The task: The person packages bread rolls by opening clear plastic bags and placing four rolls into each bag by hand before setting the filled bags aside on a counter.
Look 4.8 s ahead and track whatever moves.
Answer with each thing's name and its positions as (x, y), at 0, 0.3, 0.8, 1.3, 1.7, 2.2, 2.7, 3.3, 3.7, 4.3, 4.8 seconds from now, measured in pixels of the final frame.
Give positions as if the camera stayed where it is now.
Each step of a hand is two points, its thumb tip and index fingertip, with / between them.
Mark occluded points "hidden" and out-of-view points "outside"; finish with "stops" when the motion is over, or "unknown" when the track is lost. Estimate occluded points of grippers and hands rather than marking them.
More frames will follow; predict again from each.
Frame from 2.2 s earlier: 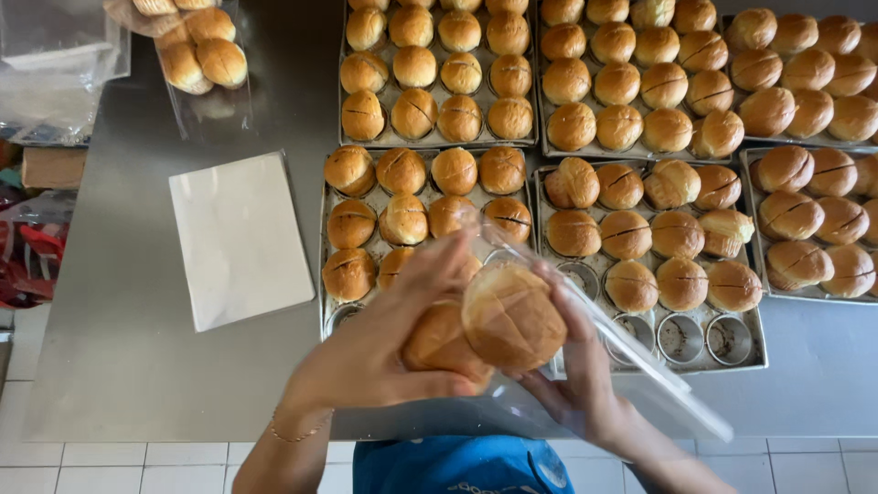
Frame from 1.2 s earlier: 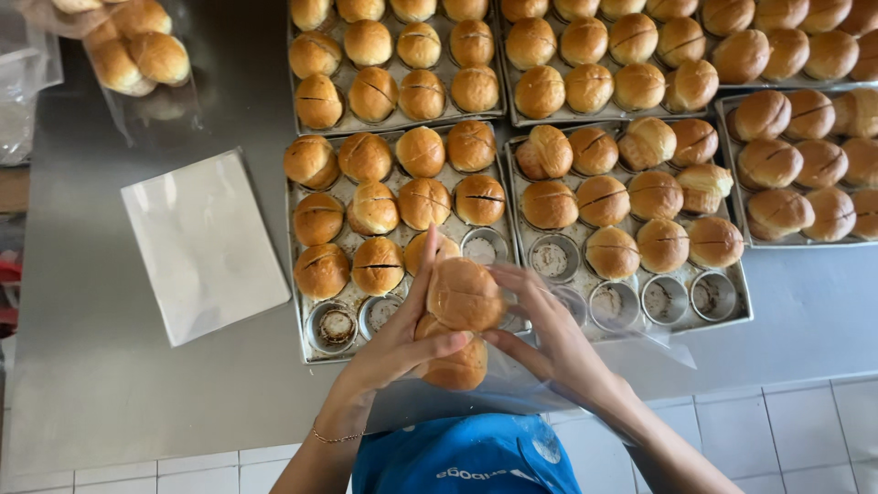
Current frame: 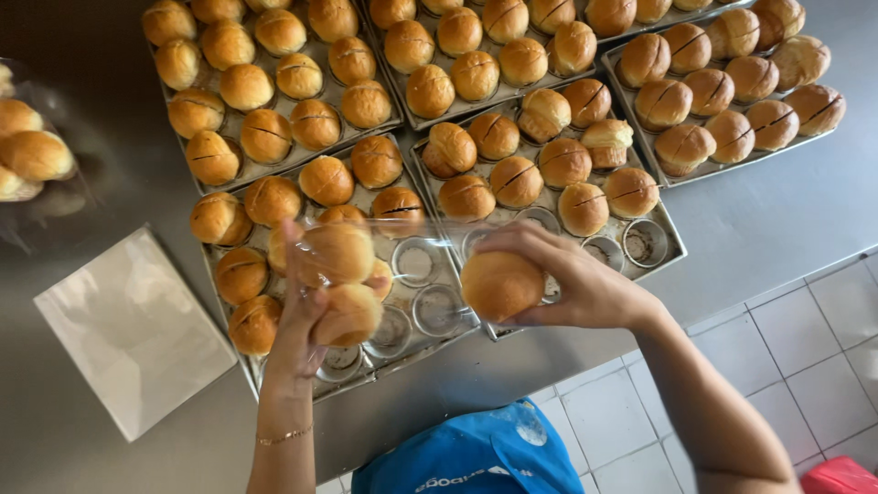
clear plastic bag: (370, 281) (398, 268) (358, 277) (270, 299) (191, 292) (260, 259) (352, 302) (428, 310) (433, 332) (136, 390) outside
bread roll: (344, 314) (332, 299) (264, 281) (160, 323) (83, 335) (166, 308) (233, 398) (369, 402) (394, 436) outside hidden
bread roll: (335, 255) (349, 234) (316, 234) (194, 263) (93, 271) (188, 230) (263, 299) (411, 303) (373, 353) outside hidden
bread roll: (501, 284) (404, 303) (317, 326) (226, 339) (156, 331) (255, 317) (337, 406) (479, 437) (486, 418) outside hidden
bread roll: (398, 210) (398, 210) (398, 210) (398, 210) (391, 215) (378, 317) (439, 339) (519, 348) (469, 329) outside hidden
left hand: (320, 290)/(290, 227) (207, 306)/(291, 221) (259, 317)/(296, 283) (217, 342)/(192, 317) (121, 337)/(110, 319) (239, 329)/(177, 332) (350, 422)/(265, 381) (443, 464)/(386, 372) (320, 376)/(394, 317) (49, 439)/(41, 439) (202, 406)/(176, 372)
right hand: (503, 319)/(490, 238) (413, 360)/(409, 261) (318, 365)/(338, 293) (335, 402)/(292, 350) (403, 253)/(396, 204) (364, 375)/(373, 297) (431, 405)/(480, 308) (542, 423)/(542, 299) (516, 384)/(485, 314) outside/(9, 426) outside

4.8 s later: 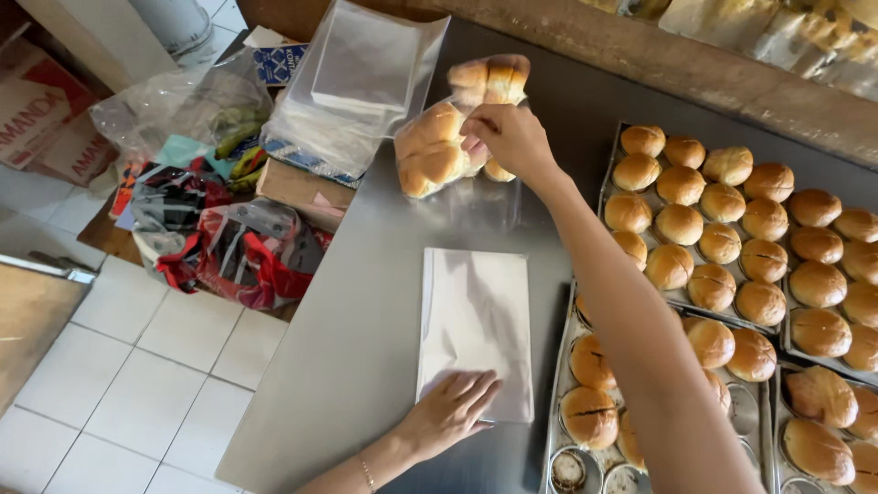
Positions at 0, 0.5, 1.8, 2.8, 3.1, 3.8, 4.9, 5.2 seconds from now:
clear plastic bag: hidden (487, 335) outside outside outside (650, 426) outside outside
bread roll: (705, 450) (705, 450) (705, 450) (705, 450) (705, 450) (720, 470) outside outside
left hand: (494, 432)/(502, 390) (472, 411)/(483, 407) outside outside (592, 472)/(611, 473) (569, 440)/(591, 418) outside/(740, 454) outside/(754, 443)
right hand: (478, 129)/(470, 141) (488, 431)/(496, 425) outside outside outside outside/(727, 457) outside outside

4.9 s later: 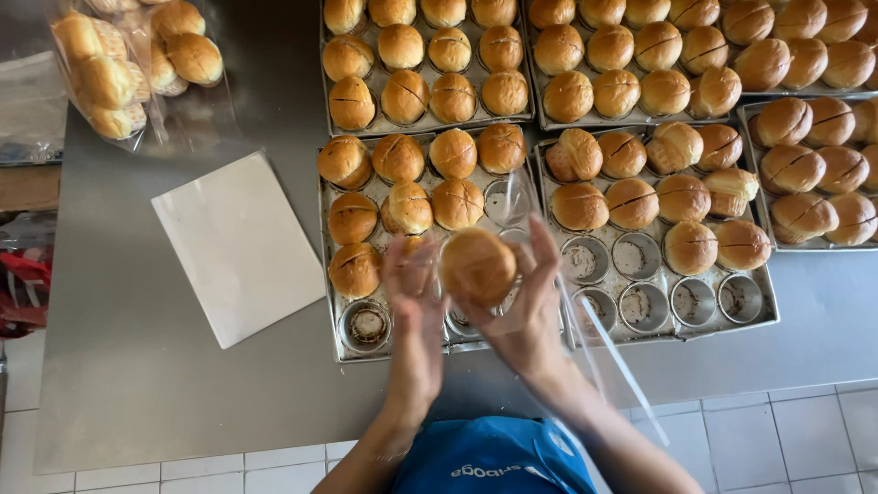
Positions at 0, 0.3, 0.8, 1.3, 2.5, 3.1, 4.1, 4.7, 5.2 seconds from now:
clear plastic bag: (508, 281) (522, 308) (466, 265) (507, 233) (554, 279) (620, 337) (603, 303) (533, 246) (542, 219)
bread roll: (477, 266) (482, 283) (433, 240) (467, 219) (491, 292) (535, 354) (551, 326) (498, 272) (504, 244)
bread roll: (690, 247) (690, 247) (690, 247) (701, 251) (553, 272) (582, 321) (559, 267) (502, 220) (508, 191)
left hand: (407, 308)/(389, 247) (480, 275)/(425, 231) (442, 231)/(396, 216) (482, 206)/(453, 184) (522, 315)/(419, 255) (582, 407)/(563, 238) (568, 307)/(526, 220) (494, 246)/(499, 215) (506, 218)/(487, 168)
right hand: (450, 300)/(535, 230) (480, 335)/(504, 256) (614, 359)/(591, 326) (686, 281)/(718, 229) (546, 327)/(595, 278) (590, 391)/(606, 289) (603, 316)/(604, 261) (733, 279)/(771, 227) (716, 276)/(789, 222)

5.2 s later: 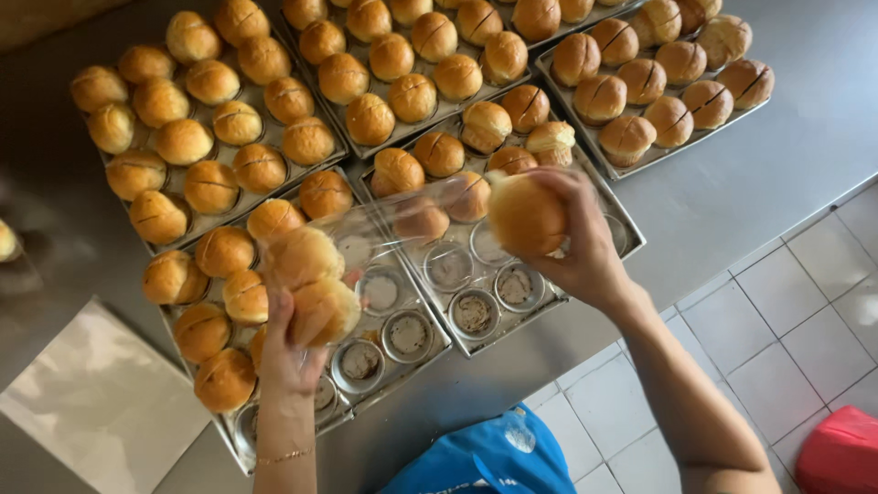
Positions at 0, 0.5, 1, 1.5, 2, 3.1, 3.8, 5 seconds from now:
clear plastic bag: (343, 274) (330, 282) (301, 325) (191, 395) (66, 444) (293, 371) (376, 370) outside
bread roll: (322, 312) (268, 317) (190, 350) (77, 465) outside (166, 488) (294, 489) outside
bread roll: (303, 261) (281, 247) (232, 283) (101, 387) outside (188, 363) (319, 366) outside
bread roll: (527, 214) (363, 318) (292, 369) (189, 446) (71, 479) (311, 442) (406, 456) hidden
bread roll: (301, 271) (301, 271) (301, 271) (301, 271) (299, 271) (384, 370) (455, 384) hidden
left hand: (287, 301)/(271, 249) (163, 370)/(258, 290) (161, 379)/(222, 323) (139, 477)/(107, 446) outside outside/(227, 460) outside/(300, 473) outside
right hand: (512, 264)/(539, 194) (341, 387)/(339, 289) (269, 429)/(255, 348) outside/(148, 445) (305, 318)/(299, 254) (385, 457)/(409, 334) (496, 447)/(512, 351) outside

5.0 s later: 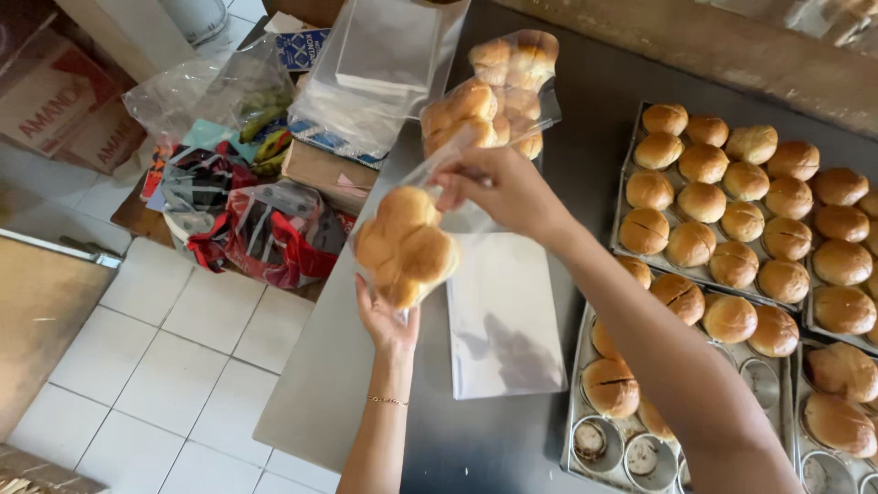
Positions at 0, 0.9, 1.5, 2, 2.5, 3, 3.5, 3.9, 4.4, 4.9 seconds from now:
clear plastic bag: (409, 236) (432, 166) stops
clear plastic bag: hidden (507, 312) (527, 334) (540, 346) outside outside outside (720, 469) outside (664, 473)
stack of flat plastic bags: (505, 316) (505, 308) (523, 329) (536, 342) stops
left hand: (359, 290)/(370, 265) (518, 302)/(526, 271) (560, 347)/(574, 307) (518, 466)/(527, 449) outside outside outside outside outside (564, 440)/(592, 432)
right hand: (443, 193)/(435, 192) (493, 417)/(495, 384) (494, 409)/(499, 404) (517, 405)/(515, 402) outside outside outside outside (817, 471)/(742, 419) outside

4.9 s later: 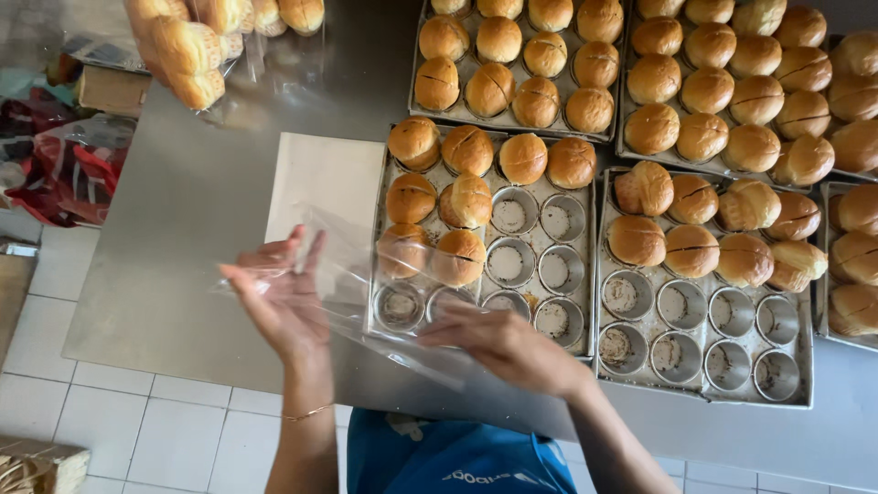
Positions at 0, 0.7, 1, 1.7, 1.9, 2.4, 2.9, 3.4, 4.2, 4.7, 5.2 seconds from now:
clear plastic bag: (350, 295) (348, 251) (480, 290) (534, 309) (537, 302) (428, 239) (431, 227) (453, 181) (542, 273) (580, 285) (615, 317)
bread roll: (457, 257) (476, 279) (448, 282) (488, 274) (483, 264) (398, 223) (392, 206) (417, 170) (483, 275) (500, 292) (534, 337)
bread roll: (637, 240) (637, 240) (637, 240) (637, 240) (637, 240) (637, 240) (643, 263) (650, 273) (553, 266) (572, 268) (586, 290)
left hand: (235, 279)/(287, 272) (219, 281)/(290, 247) (345, 365)/(433, 266) (489, 277)/(461, 221) (507, 289)/(456, 214) (402, 217)/(365, 192) (392, 200)/(365, 177) (406, 159)/(385, 153) (504, 300)/(413, 224) (423, 315)/(489, 203) (568, 367)/(533, 208)
right hand: (465, 342)/(424, 336) (465, 316)/(490, 255) (433, 333)/(472, 238) (473, 320)/(514, 256) (479, 305)/(524, 253) (637, 278)/(667, 228) (669, 296)/(638, 264) (613, 283)/(687, 277) (526, 319)/(593, 271) (568, 340)/(625, 261) (592, 360)/(607, 271)

